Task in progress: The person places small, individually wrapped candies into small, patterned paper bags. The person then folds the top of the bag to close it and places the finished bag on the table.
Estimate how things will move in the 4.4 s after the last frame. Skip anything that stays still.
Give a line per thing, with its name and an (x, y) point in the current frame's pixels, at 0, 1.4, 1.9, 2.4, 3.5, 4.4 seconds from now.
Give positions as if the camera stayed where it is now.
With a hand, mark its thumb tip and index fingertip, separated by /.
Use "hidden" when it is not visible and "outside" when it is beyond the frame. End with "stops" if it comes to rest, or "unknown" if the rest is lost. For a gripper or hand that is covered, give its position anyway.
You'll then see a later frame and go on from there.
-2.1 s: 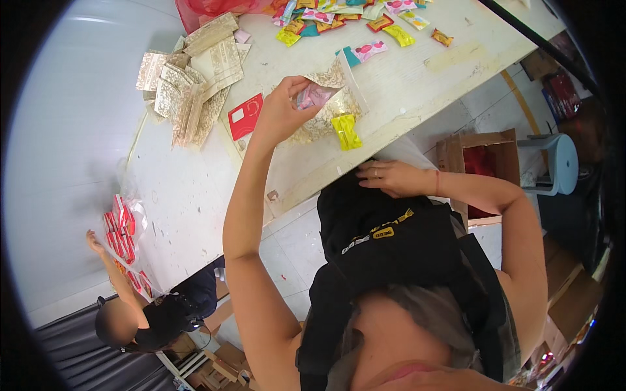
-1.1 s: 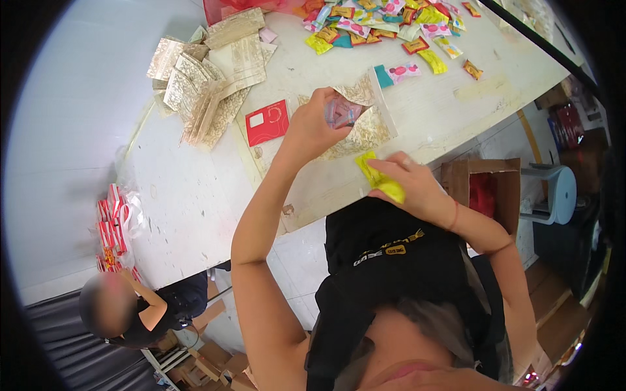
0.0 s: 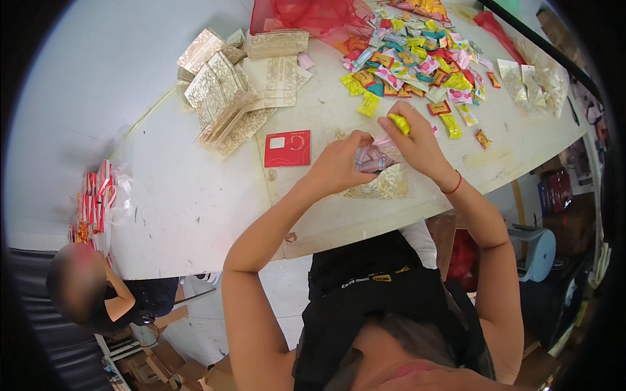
gold patterned paper bag: (377, 171) (364, 171) (367, 163) (367, 174) (507, 108) (511, 99)
yellow wrapped candies: (399, 123) (360, 152) (359, 162) (358, 168) hidden hidden
yellow wrapped candy: (369, 104) (369, 104) (363, 100) (355, 160) (511, 111) hidden
left hand: (374, 176)/(368, 139) (361, 169)/(352, 138) (356, 172)/(349, 137) (366, 176)/(361, 140) (410, 177)/(422, 160) (219, 137)/(218, 131)
right hand: (377, 131)/(387, 128) (369, 153)/(361, 145) (371, 108)/(364, 95) (364, 166)/(357, 153) (511, 138)/(516, 136) (442, 122)/(444, 113)

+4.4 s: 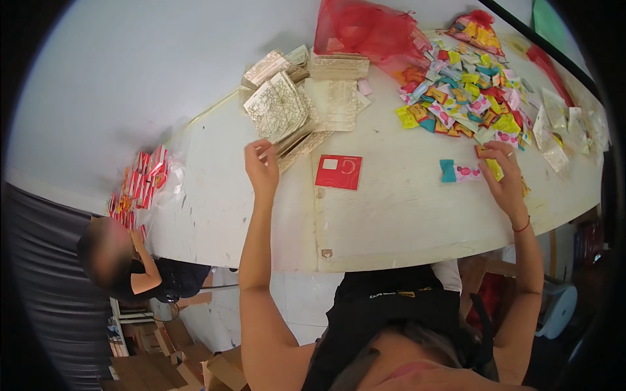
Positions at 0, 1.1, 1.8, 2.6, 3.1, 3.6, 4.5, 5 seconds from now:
gold patterned paper bag: (276, 108) (389, 213) (388, 238) (397, 226) (398, 220) stops
handful of assorted wrapped candies: hidden hidden hidden hidden (425, 127) (438, 144) (422, 140) (432, 132)
left hand: (275, 149)/(274, 143) (401, 258)/(406, 249) (388, 244)/(376, 246) (385, 238)/(399, 204) (388, 237)/(398, 202) stops
right hand: (484, 166)/(487, 157) (428, 255)/(419, 247) (393, 233)/(394, 215) (410, 209)/(407, 196) (422, 142)/(425, 130) (431, 152)/(438, 144) (417, 152)/(410, 139) (416, 143)/(417, 131)

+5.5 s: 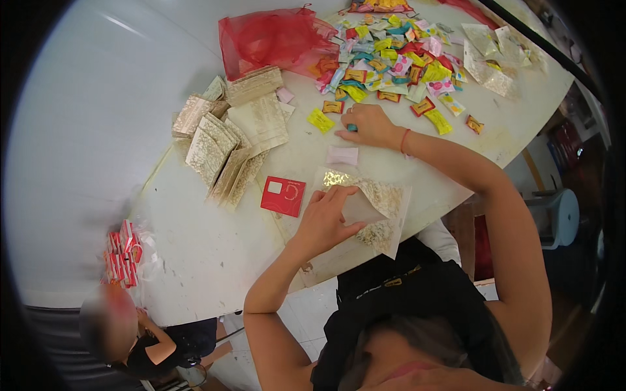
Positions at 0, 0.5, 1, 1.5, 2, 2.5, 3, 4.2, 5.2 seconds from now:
gold patterned paper bag: (367, 210) (368, 214) (377, 210) (364, 214) (342, 216) (341, 204) (333, 209) (338, 207) (346, 203)
handful of assorted wrapped candies: (352, 126) (345, 156) (407, 160) (422, 154) (314, 123) (359, 157) (358, 187) (347, 192) (359, 201)
pale pink wrapped candy: (342, 155) (340, 157) (403, 163) (422, 160) (312, 129) (367, 137) hidden hidden hidden
yellow wrapped candy: (438, 121) (438, 121) (438, 121) (413, 150) (382, 147) (340, 145) hidden hidden hidden
yellow wrapped candy: (321, 121) (321, 121) (321, 121) (321, 121) (308, 115) (334, 144) (336, 193) hidden hidden
left hand: (361, 228)/(357, 192) (362, 227)/(356, 193) (361, 227)/(356, 194) (358, 230)/(353, 195) (350, 228)/(339, 193) (352, 206)/(336, 168) (354, 203)/(335, 163) (355, 210)/(329, 139) (364, 226)/(354, 195)
right hand: (341, 134)/(350, 124) (345, 160)/(344, 144) (403, 166)/(399, 151) (423, 158)/(417, 140) (320, 133)/(315, 116) (345, 154)/(341, 139) (356, 162)/(344, 152) (363, 198)/(346, 181) (389, 220)/(375, 205)

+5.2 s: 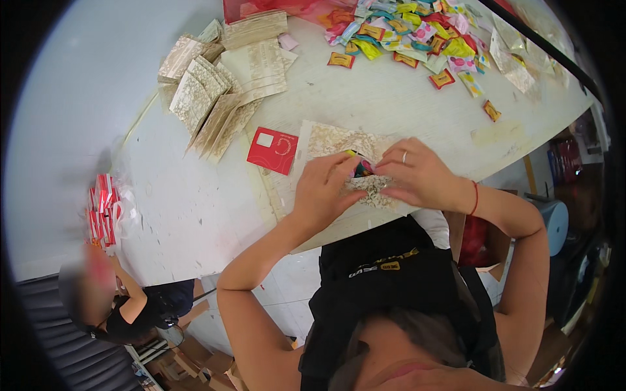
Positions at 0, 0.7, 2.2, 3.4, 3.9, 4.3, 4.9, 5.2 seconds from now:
gold patterned paper bag: (352, 166) (354, 167) (516, 58) stops
gold patterned paper bag: (194, 96) (194, 96) (194, 96) (357, 193) (359, 176) (366, 182) (367, 172) (365, 171)
handful of assorted wrapped candies: hidden hidden hidden hidden hidden hidden (404, 64) (391, 107)
left hand: (361, 194)/(356, 159) (370, 202)/(364, 184) (193, 160)/(193, 144) (365, 210)/(346, 208) (363, 184)/(345, 193) (356, 194)/(357, 153) (362, 189)/(357, 148) (365, 189)/(356, 150)
right hand: (390, 191)/(379, 173) (387, 192)/(381, 182) (511, 81)/(511, 70) (365, 191)/(381, 172) (367, 162)/(378, 153) (398, 123)/(393, 111) (402, 71)/(403, 59) (386, 109)/(392, 101)

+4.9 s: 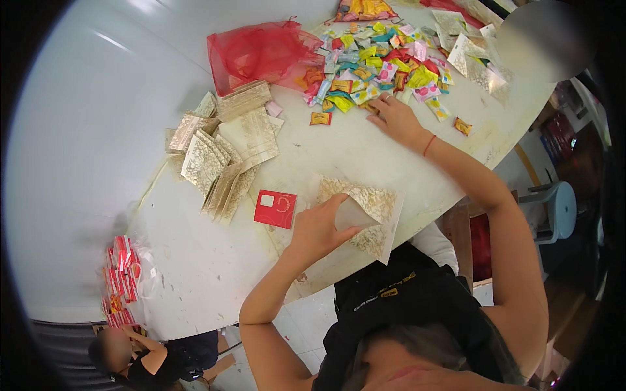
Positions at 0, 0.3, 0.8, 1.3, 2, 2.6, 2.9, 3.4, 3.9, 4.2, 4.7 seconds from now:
gold patterned paper bag: (359, 215) (357, 214) (357, 214) (357, 217) (357, 224) (360, 225) (363, 224) (364, 227) (367, 221) (369, 217) (353, 221)
handful of assorted wrapped candies: (374, 109) (369, 152) hidden hidden hidden hidden (393, 117) (378, 130) (360, 145) (397, 153) (420, 153)
white candy with yellow and blue dots: (365, 95) (365, 95) (365, 95) (365, 95) (365, 95) (365, 95) (365, 95) (365, 95) (350, 133) hidden hidden
red wrapped candy: hidden hidden hidden hidden hidden hidden hidden hidden (364, 163) (392, 171) hidden
right hand: (374, 115)/(372, 104) (366, 154)/(369, 146) (370, 129)/(363, 112) (362, 135)/(363, 127) (417, 96)/(414, 86) (355, 119)/(354, 116) (374, 113)/(370, 113) (382, 128)/(374, 124) (346, 140)/(350, 143) (388, 122)/(388, 135) (413, 161)/(418, 148)

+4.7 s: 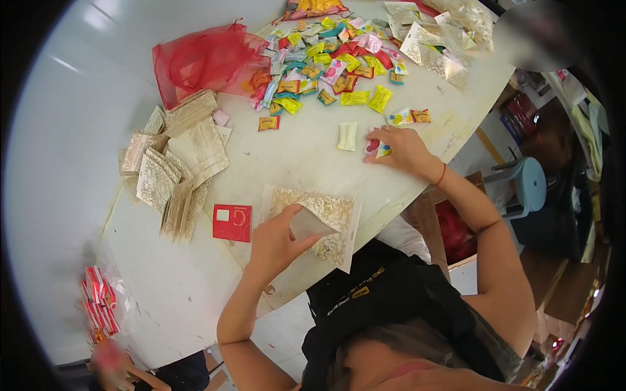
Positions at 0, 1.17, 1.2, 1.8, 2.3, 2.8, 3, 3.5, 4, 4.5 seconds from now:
gold patterned paper bag: (315, 224) (314, 226) (316, 226) (315, 224) (316, 225) (315, 226) (316, 224) (317, 221) (314, 227) (303, 219)
handful of assorted wrapped candies: (378, 148) (360, 77) (367, 80) (400, 77) (362, 105) (348, 122) (343, 114) (338, 81) (304, 188) (285, 195)
red wrapped candy: hidden (376, 85) (384, 89) (385, 113) (386, 132) (386, 132) (386, 132) (353, 117) (319, 257) (319, 257)
left hand: (315, 240)/(299, 209) (317, 239)/(300, 211) (318, 239)/(300, 211) (316, 238)/(300, 211) (315, 237)/(300, 210) (314, 240)/(299, 209) (316, 238)/(301, 207) (316, 234)/(300, 205) (319, 229)/(294, 207) (307, 221)/(281, 191)
right hand: (371, 157)/(375, 143) (351, 58)/(347, 64) (357, 60)/(353, 65) (384, 73)/(386, 69) (350, 112)/(353, 90) (346, 133)/(340, 115) (346, 126)/(340, 111) (325, 100)/(331, 85) (285, 187)/(293, 174) (276, 196)/(268, 183)

